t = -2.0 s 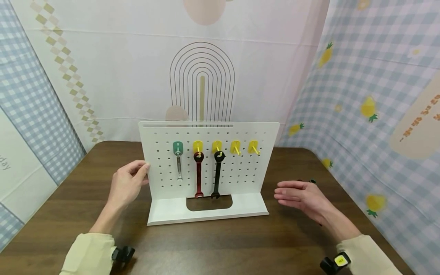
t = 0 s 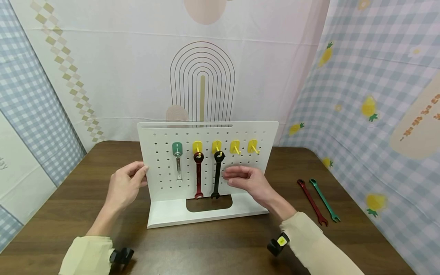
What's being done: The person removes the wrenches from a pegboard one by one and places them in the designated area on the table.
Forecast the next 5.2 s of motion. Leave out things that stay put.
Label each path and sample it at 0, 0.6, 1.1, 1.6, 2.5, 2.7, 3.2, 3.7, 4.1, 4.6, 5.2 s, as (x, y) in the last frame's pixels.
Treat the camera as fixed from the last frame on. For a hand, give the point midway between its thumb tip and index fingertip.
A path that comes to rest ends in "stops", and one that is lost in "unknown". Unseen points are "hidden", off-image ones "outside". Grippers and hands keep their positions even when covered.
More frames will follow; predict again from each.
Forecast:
black wrench: (217, 175) (217, 175) (217, 178) (219, 184) (225, 188) (225, 188) (227, 187) (237, 191) (242, 195) (249, 198) (259, 201)
right hand: (228, 176) (221, 174) (219, 177) (221, 179) (225, 180) (226, 179) (228, 179) (238, 183) (243, 187) (249, 188) (259, 192)

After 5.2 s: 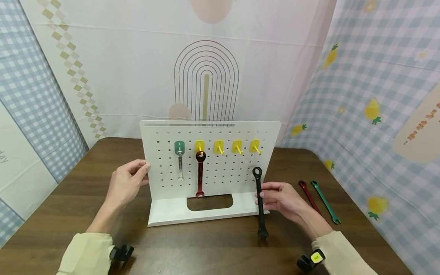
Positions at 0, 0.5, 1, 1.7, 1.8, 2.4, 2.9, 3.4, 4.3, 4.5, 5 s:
black wrench: (260, 202) (267, 202) (273, 203) (282, 204) (284, 203) (289, 203) (291, 203) (295, 202) (303, 203) stops
right hand: (260, 192) (266, 189) (273, 190) (283, 191) (284, 192) (289, 192) (293, 192) (296, 191) (302, 193) stops

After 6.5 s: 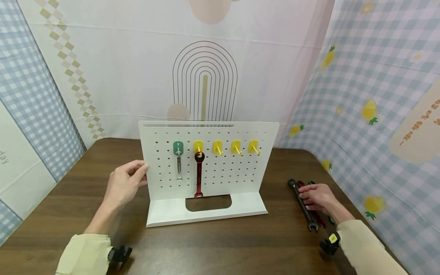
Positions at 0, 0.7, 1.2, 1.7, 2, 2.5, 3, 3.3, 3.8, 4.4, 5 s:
right hand: (300, 194) (302, 193) (305, 192) (306, 188) (296, 185) (283, 185) (267, 185) (257, 184) (245, 181) (233, 176) (221, 174)

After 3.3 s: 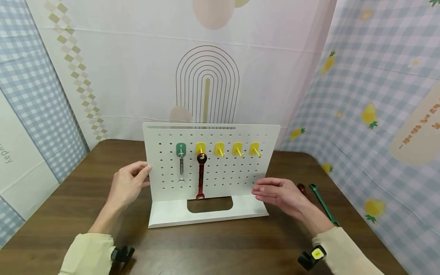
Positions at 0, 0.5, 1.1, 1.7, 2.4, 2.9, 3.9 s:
red wrench: (201, 176) (201, 176) (201, 176) (201, 176) (201, 176) (201, 178) (203, 188)
right hand: (258, 185) (247, 183) (235, 178) (223, 175) (209, 175) (203, 177) (203, 181)

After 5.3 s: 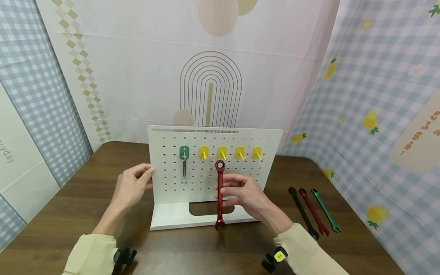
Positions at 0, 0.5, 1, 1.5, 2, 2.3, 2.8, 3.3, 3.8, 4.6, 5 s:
red wrench: (220, 194) (230, 196) (239, 199) (247, 202) (252, 204) (255, 204) (261, 205) (267, 206) (277, 206) (285, 208) (288, 209)
right hand: (220, 185) (229, 187) (239, 189) (247, 191) (252, 191) (255, 192) (261, 192) (266, 193) (275, 192) (283, 196) (285, 196)

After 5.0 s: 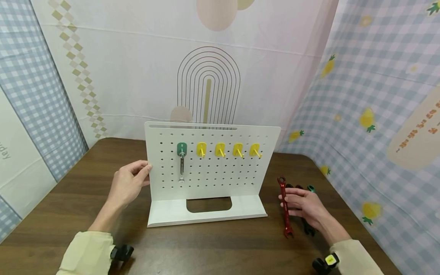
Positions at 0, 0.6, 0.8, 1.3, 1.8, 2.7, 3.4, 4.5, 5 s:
right hand: (282, 193) (286, 195) (287, 195) (289, 197) (289, 197) (290, 199) (291, 199) (292, 199) (293, 193)

